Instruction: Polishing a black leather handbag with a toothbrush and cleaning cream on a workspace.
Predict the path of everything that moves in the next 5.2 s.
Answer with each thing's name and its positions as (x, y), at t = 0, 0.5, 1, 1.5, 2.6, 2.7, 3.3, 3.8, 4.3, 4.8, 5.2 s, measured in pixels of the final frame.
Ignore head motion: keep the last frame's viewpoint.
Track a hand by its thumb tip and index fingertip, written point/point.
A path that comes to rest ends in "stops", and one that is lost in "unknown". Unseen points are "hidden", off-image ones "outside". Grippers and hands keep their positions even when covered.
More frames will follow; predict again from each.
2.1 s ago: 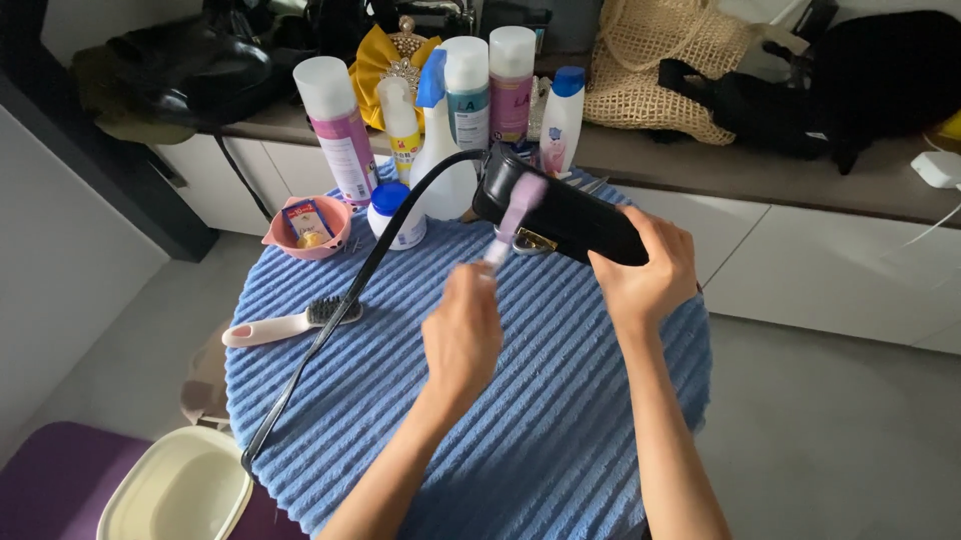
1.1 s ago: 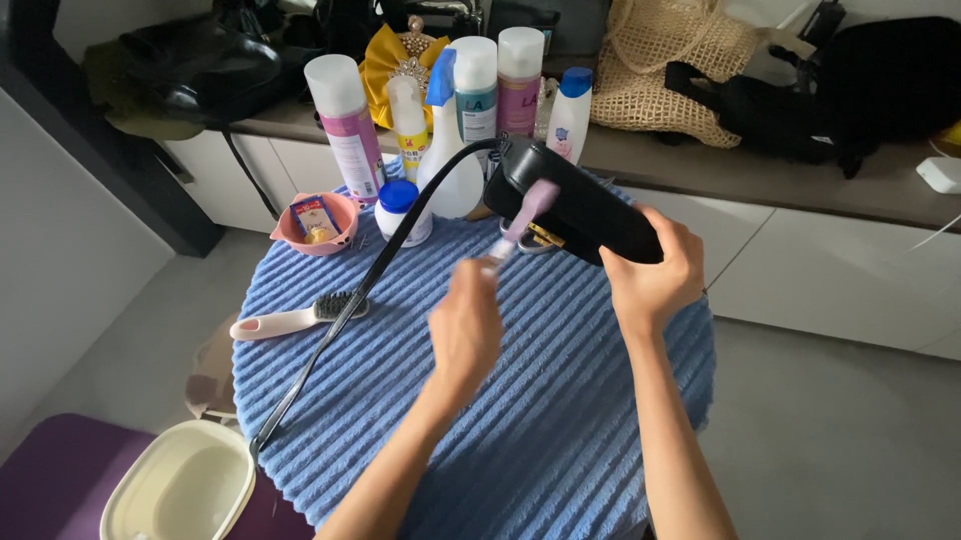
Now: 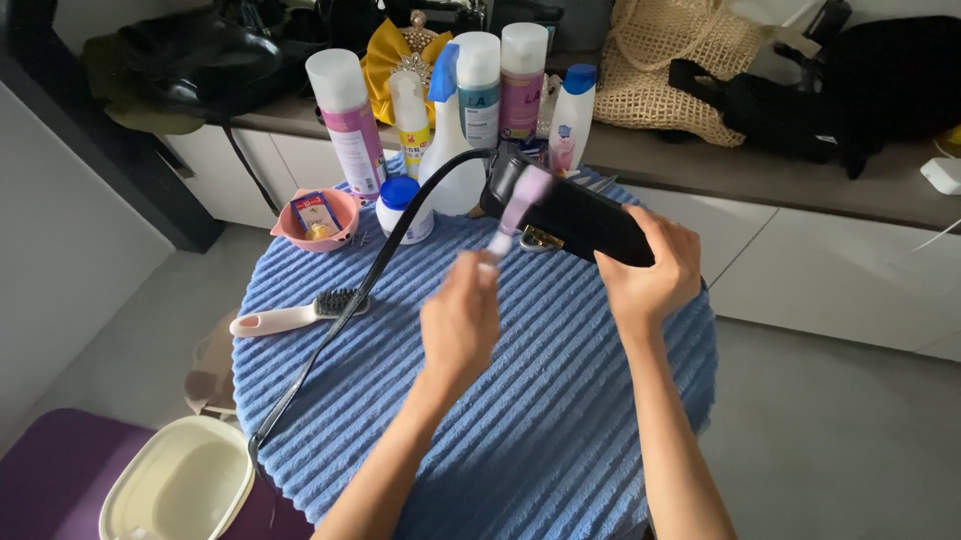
black leather handbag: (568, 210) (566, 209) (571, 207) (556, 244) (568, 228) (565, 228) (591, 230) (591, 230) (584, 230) stops
pink and white toothbrush: (502, 237) (554, 265) (529, 248) (532, 276) (490, 241) (497, 243) (551, 269) (545, 268) (515, 254) (509, 250) (526, 254)
left hand: (493, 276)/(496, 271) (525, 290)/(529, 287) (506, 285)/(513, 276) (504, 290)/(518, 220) (497, 275)/(466, 253) (500, 279)/(487, 267) (540, 309)/(537, 302) (531, 303)/(528, 295) (512, 292)/(509, 284) (507, 290)/(507, 281) (515, 289)/(515, 284)
right hand: (619, 234)/(627, 209) (614, 237)/(630, 210) (618, 237)/(635, 207) (571, 264)/(572, 239) (609, 236)/(631, 220) (607, 237)/(630, 223) (621, 245)/(657, 231) (623, 243)/(657, 231) (620, 242)/(653, 232) stops

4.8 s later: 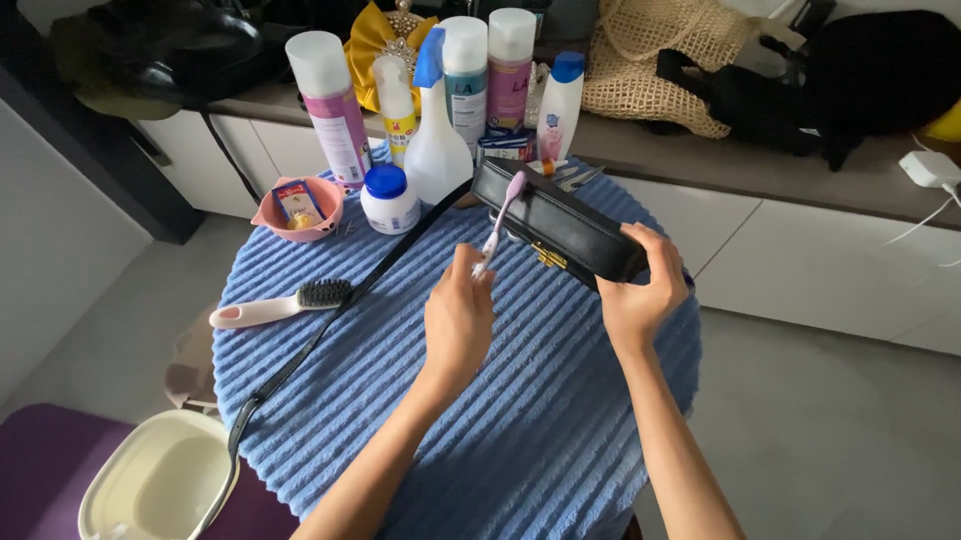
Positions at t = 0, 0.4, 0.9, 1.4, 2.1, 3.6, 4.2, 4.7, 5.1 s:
black leather handbag: (560, 224) (563, 222) (572, 217) (578, 216) (581, 213) (574, 221) stops
pink and white toothbrush: (493, 240) (509, 245) (565, 276) (550, 267) (516, 252) (542, 261) (556, 275) (536, 261) (528, 259)
left hand: (490, 281)/(490, 272) (499, 280)/(498, 275) (539, 305)/(539, 305) (530, 302)/(532, 299) (510, 295)/(508, 285) (525, 296)/(525, 287) (534, 303)/(537, 294) (519, 297)/(520, 284) (510, 292)/(512, 279)
right hand: (601, 236)/(624, 227) (601, 236)/(629, 225) (607, 241)/(641, 231) (607, 236)/(644, 228) (610, 235)/(650, 229) (604, 238)/(645, 230) (600, 239)/(639, 227) stops

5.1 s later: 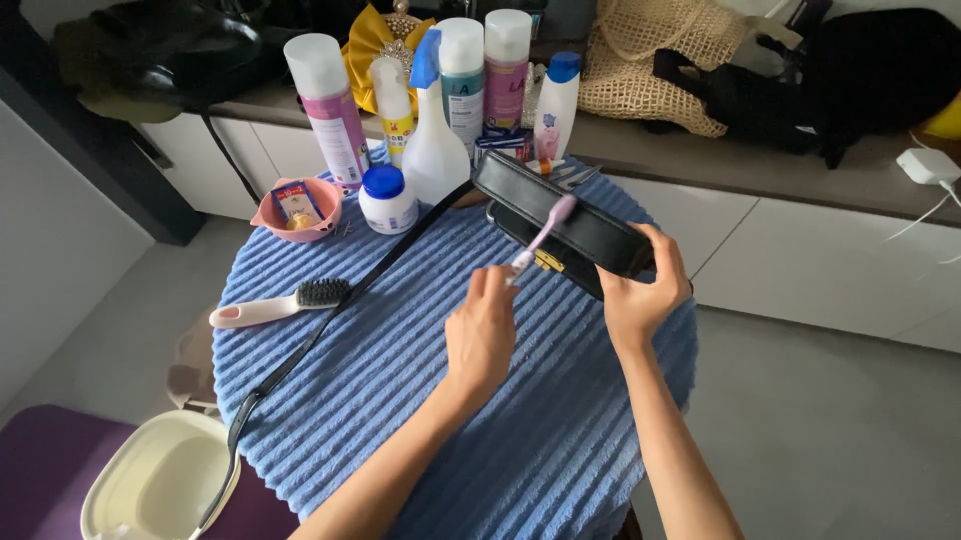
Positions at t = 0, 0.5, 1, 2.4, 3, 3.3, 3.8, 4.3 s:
black leather handbag: (565, 220) (569, 222) (570, 221) (562, 223) (568, 226) (570, 220) (568, 221) (519, 249)
pink and white toothbrush: (526, 256) (511, 258) (500, 245) (492, 238) (485, 249) (567, 289) (562, 279) (446, 252)
left hand: (508, 289)/(510, 276) (493, 284)/(499, 274) (490, 282)/(491, 271) (488, 279)/(487, 268) (490, 283)/(484, 269) (549, 313)/(551, 303) (535, 303)/(540, 293) (485, 257)/(478, 287)
right hand: (602, 231)/(635, 221) (601, 233)/(640, 222) (601, 233)/(642, 221) (599, 232)/(624, 223) (601, 232)/(627, 219) (600, 238)/(633, 221) (601, 240)/(624, 223) (525, 289)/(492, 279)

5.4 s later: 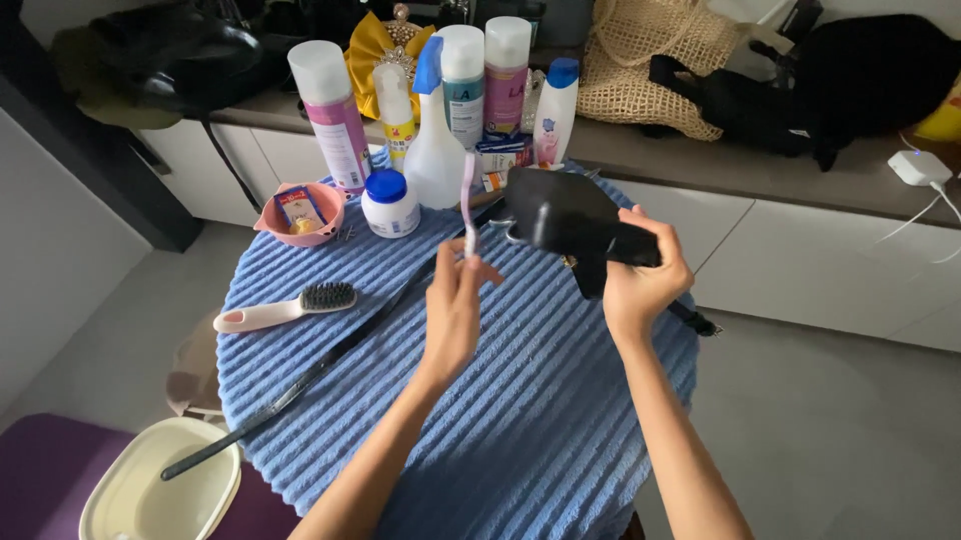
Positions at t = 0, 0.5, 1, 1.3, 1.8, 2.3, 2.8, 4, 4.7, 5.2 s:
black leather handbag: (574, 224) (596, 231) (601, 226) (602, 230) stops
pink and white toothbrush: (470, 233) (526, 259) (571, 279) (563, 268) (559, 265) (527, 254) (529, 254) (575, 278) (576, 288) (545, 269)
left hand: (475, 259)/(484, 248) (521, 289)/(528, 259) (544, 302)/(558, 265) (540, 300)/(549, 262) (536, 296)/(543, 256) (520, 289)/(521, 254) (524, 288)/(523, 252) (550, 306)/(561, 269) (548, 307)/(563, 275) (529, 294)/(543, 260)
right hand: (616, 224)/(617, 220) (632, 228)/(644, 233) (631, 232)/(648, 238) (636, 233)/(646, 237) (625, 239)/(640, 231) (628, 236)/(642, 235) (626, 237)/(641, 233) (628, 242)/(653, 241) (626, 243)/(650, 233) (626, 242)/(648, 235)

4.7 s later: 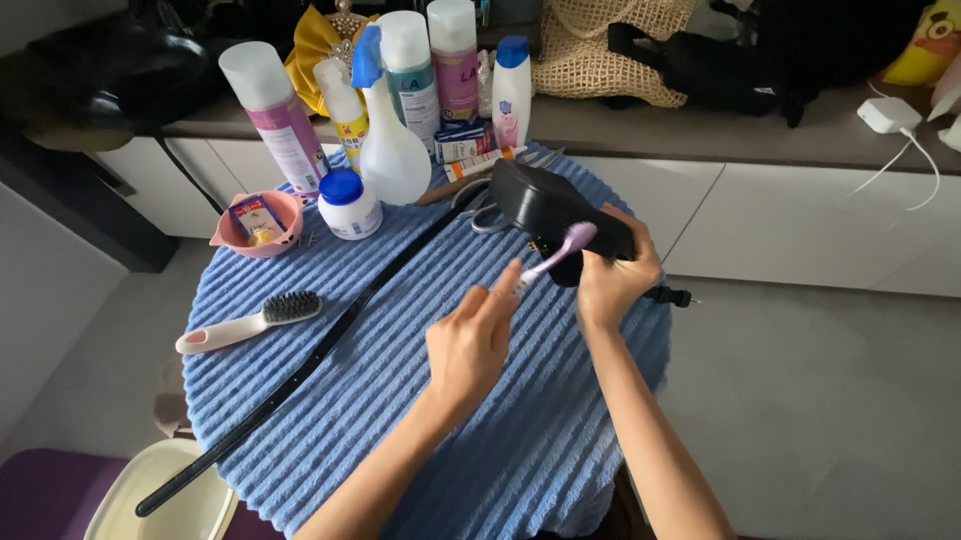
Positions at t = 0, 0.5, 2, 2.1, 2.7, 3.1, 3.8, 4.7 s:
black leather handbag: (559, 213) (559, 214) (520, 226) (520, 226) (530, 223) (546, 217) stops
pink and white toothbrush: (530, 274) (497, 257) (476, 294) (462, 294) (470, 292) (494, 308) (523, 288) (480, 269)
left hand: (504, 296)/(515, 263) (483, 285)/(493, 249) (455, 318)/(465, 285) (442, 322)/(450, 286) (449, 319)/(458, 283) (464, 328)/(481, 298) (485, 303)/(512, 273) (437, 279)/(471, 259)
right hand: (583, 222)/(604, 209) (582, 221)/(602, 212) (551, 231)/(551, 235) (553, 231)/(552, 234) (560, 236)/(565, 225) (571, 229)/(589, 219) (568, 230)/(582, 221) (566, 232)/(578, 218)

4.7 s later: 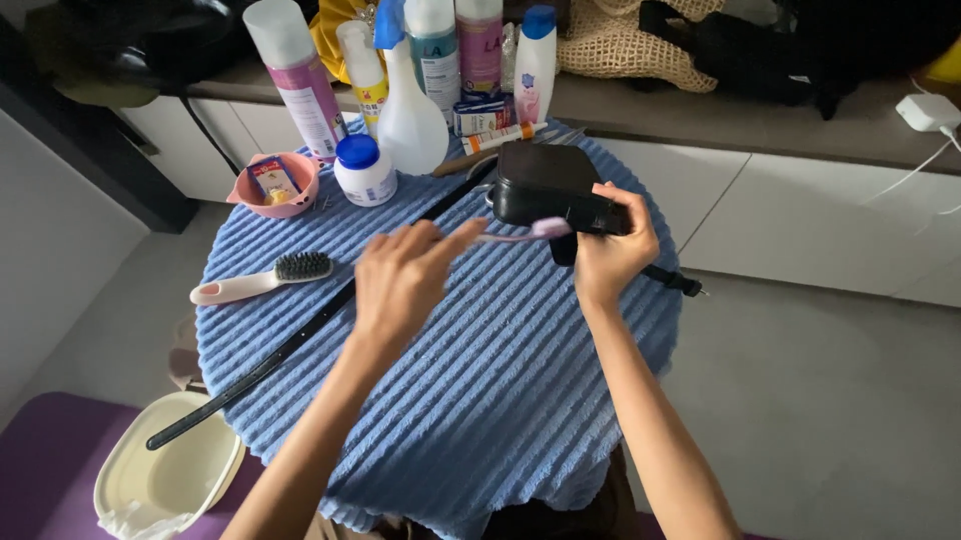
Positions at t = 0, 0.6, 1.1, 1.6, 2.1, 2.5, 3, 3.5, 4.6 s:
black leather handbag: (554, 191) (560, 193) (557, 190) (563, 191) (575, 191) (583, 187) (582, 188) (580, 189) (584, 170)
pink and white toothbrush: (490, 237) (481, 235) (537, 252) (509, 225) (504, 228) (506, 232) (523, 227) (513, 221) (550, 230)
left hand: (447, 244)/(482, 226) (452, 256)/(472, 233) (497, 273)/(518, 237) (481, 258)/(495, 212) (486, 261)/(495, 224) (491, 267)/(494, 224) (498, 262)/(506, 219) (502, 252)/(505, 209) (530, 263)/(535, 217)
right hand: (580, 209)/(593, 193) (587, 203)/(602, 192) (582, 200)/(602, 196) (585, 200)/(606, 189) (588, 200)/(622, 193) (597, 200)/(631, 199) (595, 200)/(628, 198) (594, 200)/(628, 199) (614, 197)/(645, 174)

